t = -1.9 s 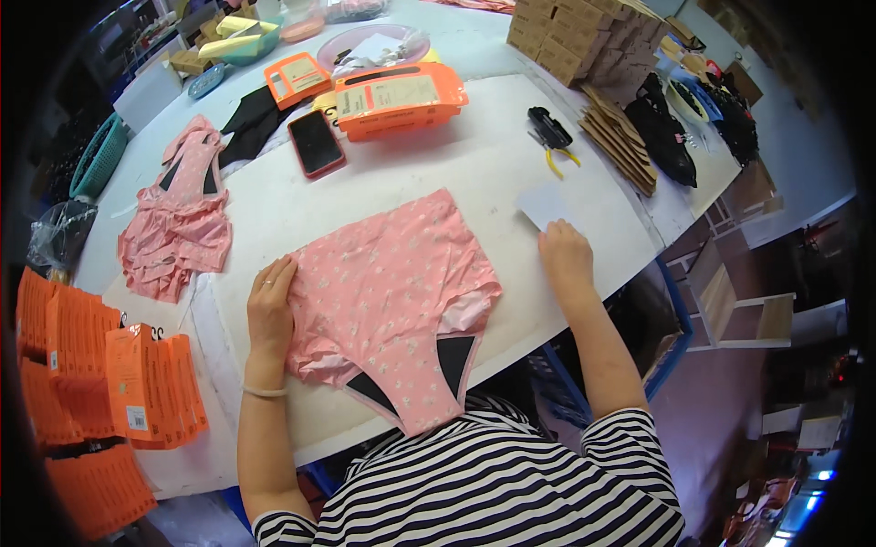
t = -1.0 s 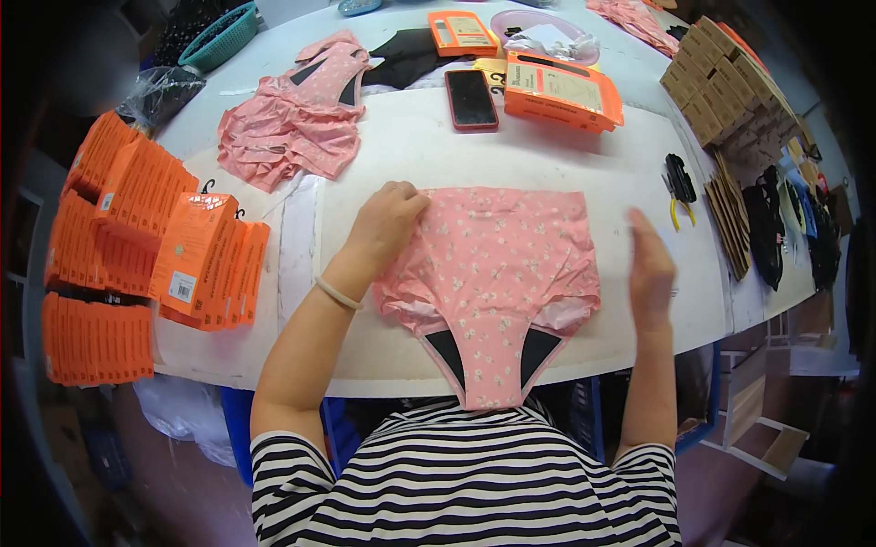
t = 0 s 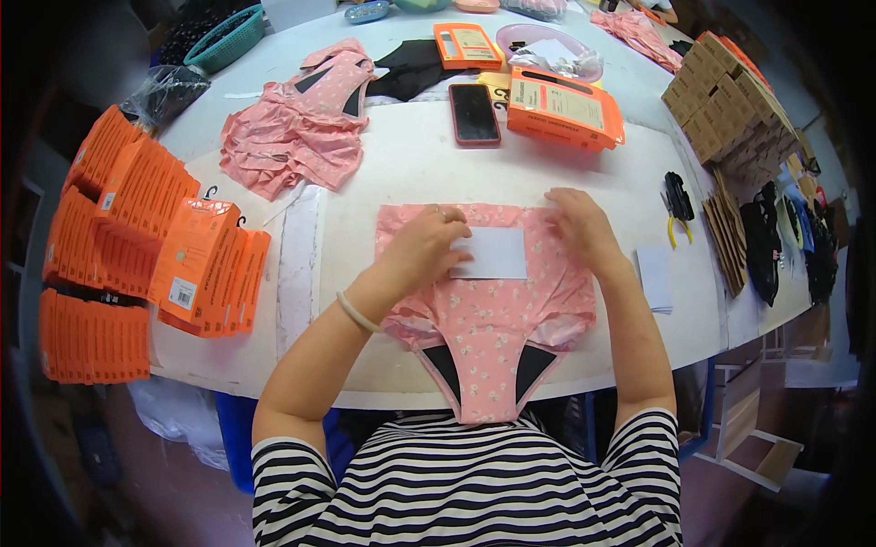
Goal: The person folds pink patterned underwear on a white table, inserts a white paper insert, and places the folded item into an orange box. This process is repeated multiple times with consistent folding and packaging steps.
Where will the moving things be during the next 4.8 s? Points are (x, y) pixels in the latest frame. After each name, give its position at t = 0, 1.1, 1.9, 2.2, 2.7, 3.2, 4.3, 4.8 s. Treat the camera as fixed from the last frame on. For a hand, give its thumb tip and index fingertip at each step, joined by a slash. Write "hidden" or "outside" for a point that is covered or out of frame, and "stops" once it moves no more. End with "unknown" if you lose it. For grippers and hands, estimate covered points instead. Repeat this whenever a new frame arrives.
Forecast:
pink floral underwear: (487, 297) (484, 298) (484, 310) (485, 297) (488, 269) (492, 292) (486, 347) (489, 309)
white paper insert: (489, 253) (486, 254) (492, 267) (490, 258) (492, 236) (497, 239) (496, 306) (494, 266)
left hand: (461, 256)/(463, 237) (408, 217)/(414, 210) (471, 279)/(472, 248) (465, 273)/(470, 242) (468, 249)/(470, 231) (469, 266)/(470, 249) (464, 316)/(482, 282) (461, 281)/(475, 252)
right hand: (554, 217)/(552, 197) (569, 218)/(569, 211) (506, 418)/(523, 383) (492, 415)/(518, 386) (509, 377)/(522, 364) (520, 406)/(520, 399) (520, 446)/(507, 432) (578, 261)/(587, 266)

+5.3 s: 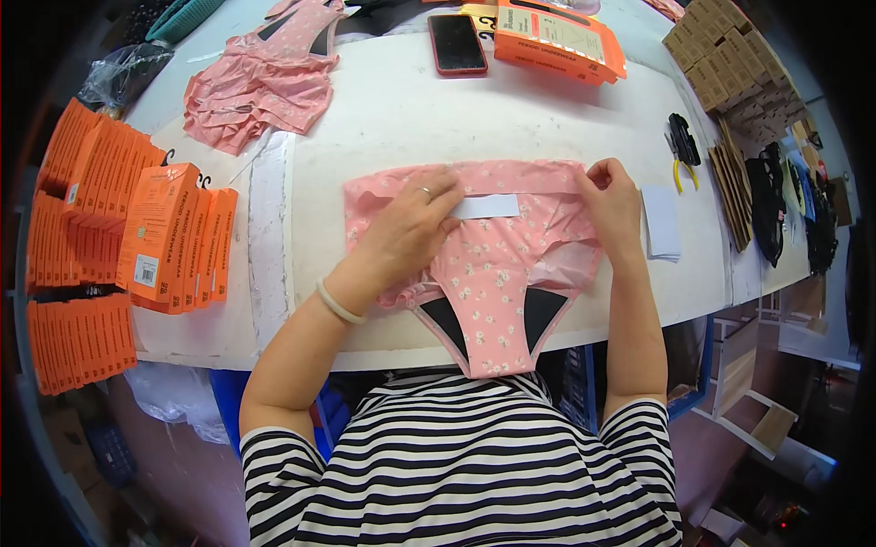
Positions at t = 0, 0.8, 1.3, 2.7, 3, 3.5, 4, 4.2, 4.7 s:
pink floral underwear: (482, 253) (484, 242) (483, 246) (470, 242) (472, 249) (471, 273) (461, 289) (460, 281) (474, 282)
white paper insert: (483, 206) (486, 193) (487, 189) hidden hidden hidden hidden hidden hidden
left hand: (453, 224)/(464, 193) (454, 207)/(462, 188) (450, 202)/(458, 191) (440, 255)/(462, 235) (450, 226)/(471, 211) (459, 323)/(466, 264) (419, 328)/(428, 305) (416, 287)/(425, 277) (461, 300)/(480, 271)
right hand: (578, 172)/(587, 179) (519, 367)/(546, 339) (517, 367)/(526, 333) (485, 199)/(499, 189) (483, 201)/(493, 190) (508, 368)/(487, 300) (508, 316)/(502, 299) (493, 275)/(500, 265) (501, 288)/(497, 266)

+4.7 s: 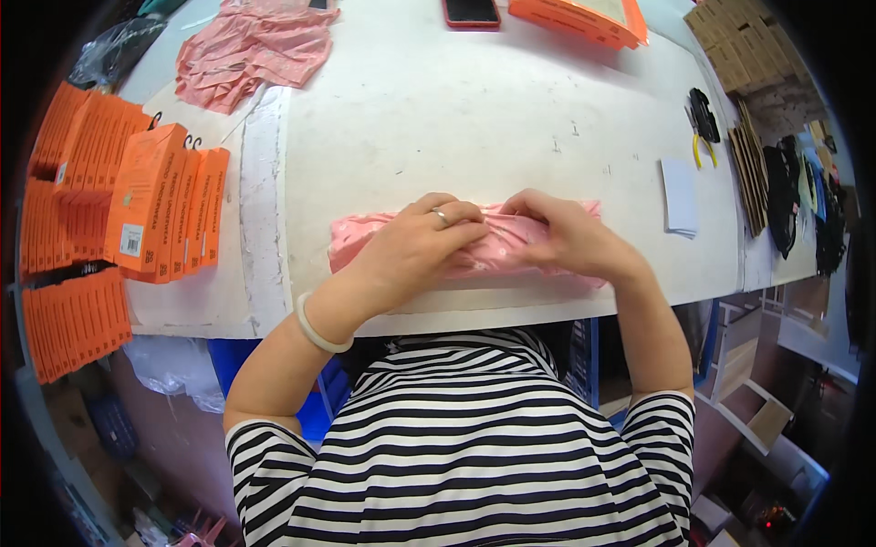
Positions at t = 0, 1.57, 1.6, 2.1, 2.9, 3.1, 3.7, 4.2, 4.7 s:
pink floral underwear: (482, 243) (453, 243) (451, 243) (459, 243) (468, 244) (473, 245) (513, 243) (519, 238) (527, 235)
left hand: (467, 263)/(489, 232) (356, 268)/(357, 252) (357, 277)/(358, 263) (356, 248)/(361, 229) (368, 236)/(362, 229) (392, 239)/(382, 259) (494, 206)/(494, 236) (469, 241)/(472, 217) (489, 299)/(506, 228)
right hand: (511, 251)/(507, 228) (464, 237)/(496, 240) (465, 238)/(496, 240) (461, 237)/(496, 241) (443, 232)/(486, 230) (441, 230)/(484, 230) (492, 231)/(502, 213) (517, 235)/(509, 213) (529, 276)/(531, 242)

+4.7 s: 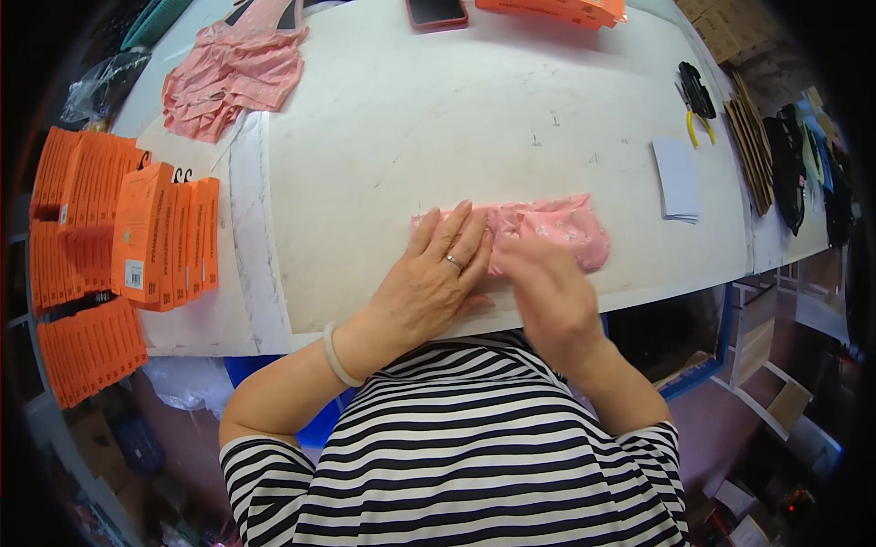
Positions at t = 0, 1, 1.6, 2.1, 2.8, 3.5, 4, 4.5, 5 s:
pink floral underwear: (509, 237) (508, 263) (519, 230) (510, 215) (519, 221) (523, 329) (555, 266) (553, 237) (541, 237)
left hand: (480, 303)/(490, 231) (492, 221)/(487, 213) (475, 252)/(480, 227) (453, 240)/(473, 216) (507, 215)/(546, 187) (508, 331)/(559, 307) (536, 251)/(592, 208) (532, 9)/outside (520, 22)/outside
right hand: (513, 279)/(509, 244) (525, 319)/(515, 288) (531, 269)/(543, 237) (522, 207)/(544, 187) (539, 238)/(551, 216) (540, 323)/(519, 321) (567, 280)/(558, 254) (562, 254)/(557, 224) (547, 255)/(545, 215)

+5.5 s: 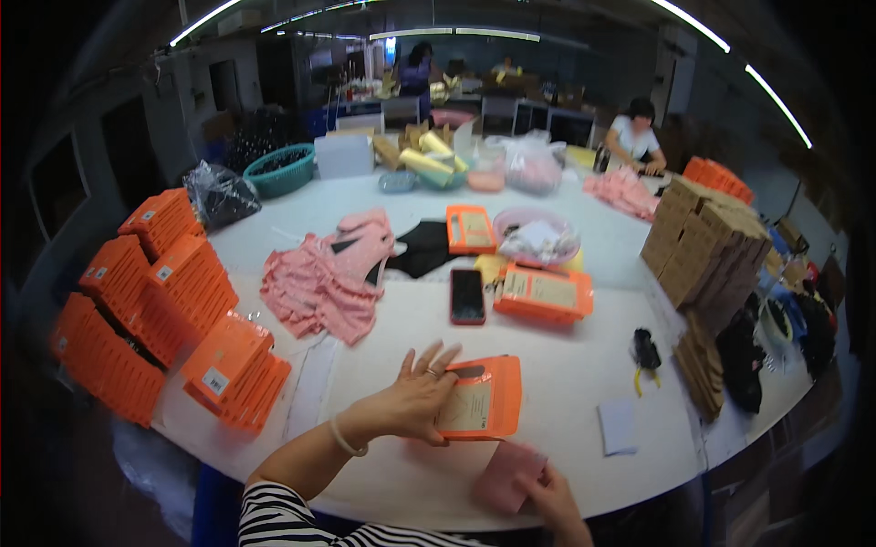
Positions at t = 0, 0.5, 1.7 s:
pink floral underwear: (511, 477) (498, 430) (462, 448)
orange packaging box: (472, 399) (440, 425) (441, 469)
left hand: (440, 435)/(451, 379) (422, 466)/(419, 401) (428, 511)/(442, 445)
right hand: (517, 475)/(521, 455) (497, 436)/(496, 403) (469, 472)/(461, 462)

